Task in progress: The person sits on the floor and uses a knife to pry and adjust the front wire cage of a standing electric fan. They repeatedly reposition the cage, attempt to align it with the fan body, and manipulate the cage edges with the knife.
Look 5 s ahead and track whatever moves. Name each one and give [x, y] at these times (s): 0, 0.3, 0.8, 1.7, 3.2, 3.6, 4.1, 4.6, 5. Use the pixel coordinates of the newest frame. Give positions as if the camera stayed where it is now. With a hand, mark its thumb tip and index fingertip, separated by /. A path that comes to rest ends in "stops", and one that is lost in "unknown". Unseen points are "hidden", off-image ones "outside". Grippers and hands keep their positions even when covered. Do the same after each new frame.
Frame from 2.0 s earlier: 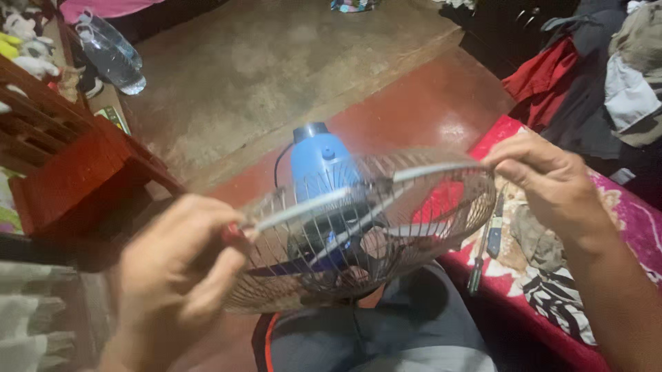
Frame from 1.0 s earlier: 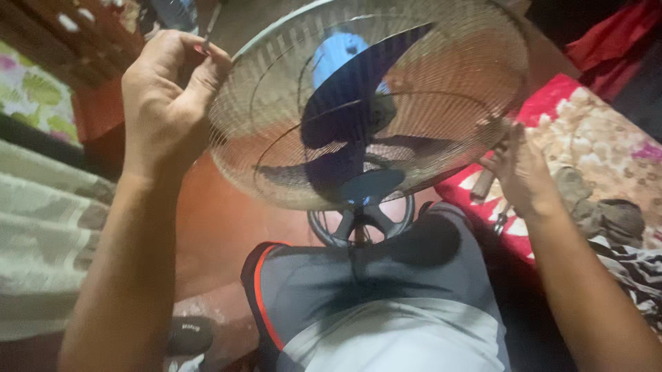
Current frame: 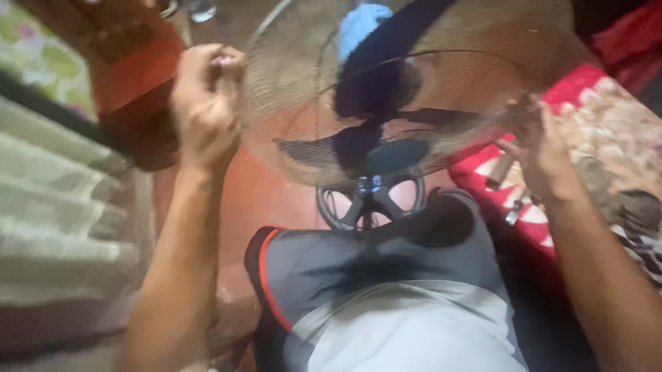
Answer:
blue standing fan with wire cage: [388, 93] [385, 87] [385, 87] [385, 87] [411, 68] [405, 55] [410, 34] [415, 26] [406, 22]
red-handled screwdriver: [222, 62] [384, 143] [524, 213] hidden hidden hidden hidden hidden [565, 217]
left hand: [230, 57]/[231, 59] [382, 165]/[386, 145] [530, 231]/[531, 195] [229, 110]/[207, 86] [361, 151]/[355, 148] [409, 169]/[402, 123] [438, 160]/[440, 106] [436, 160]/[442, 109] [413, 139]/[410, 99]
right hand: [542, 104]/[515, 98] [530, 157]/[514, 151] [543, 205]/[531, 207] [506, 145]/[545, 111] [475, 95]/[480, 57] [480, 82]/[478, 45] [503, 72]/[492, 43] [460, 93]/[519, 24] [465, 93]/[525, 28]

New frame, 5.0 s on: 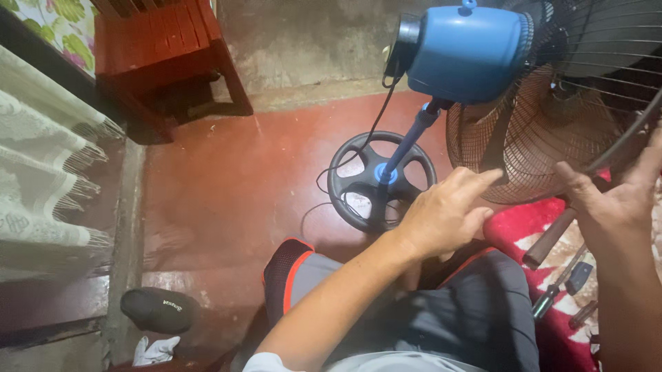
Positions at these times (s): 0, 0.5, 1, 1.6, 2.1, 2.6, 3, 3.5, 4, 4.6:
blue standing fan with wire cage: [517, 77] [525, 76] [531, 89] [511, 96] [514, 89] [508, 84] [530, 70] [518, 70] [510, 77] [510, 78]
left hand: [488, 210]/[498, 165] [425, 151]/[427, 135] [422, 155]/[425, 144] [422, 137]/[421, 123] [419, 164]/[423, 155] [430, 168]/[428, 150] [433, 152]/[429, 129] [426, 133]/[415, 107] [426, 121]/[418, 111] [421, 118]/[416, 106]
right hand: [561, 173]/[654, 122] [530, 179]/[650, 121] [528, 184]/[659, 118] [569, 202]/[613, 172] [558, 200]/[660, 140] [518, 208]/[586, 151] [502, 198]/[546, 161] [502, 195]/[523, 161] [478, 206]/[486, 184] [479, 210]/[505, 176]

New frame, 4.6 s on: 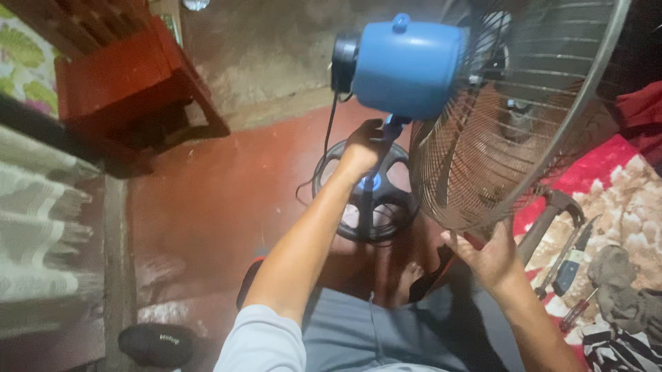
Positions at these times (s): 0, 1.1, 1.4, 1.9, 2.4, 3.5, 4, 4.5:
blue standing fan with wire cage: [465, 98] [418, 115] [416, 115] [440, 113] [457, 114] stops
left hand: [390, 137]/[383, 124] [391, 216]/[350, 155] [342, 190]/[321, 153] [288, 153]/[293, 135] [347, 196]/[348, 195] [417, 234]/[387, 189] stops
right hand: [448, 235]/[472, 197] [409, 254]/[436, 202] [390, 254]/[404, 199] [427, 225]/[446, 177] [426, 230]/[440, 187] [423, 227]/[450, 187] [419, 232]/[449, 189] [417, 234]/[449, 189]

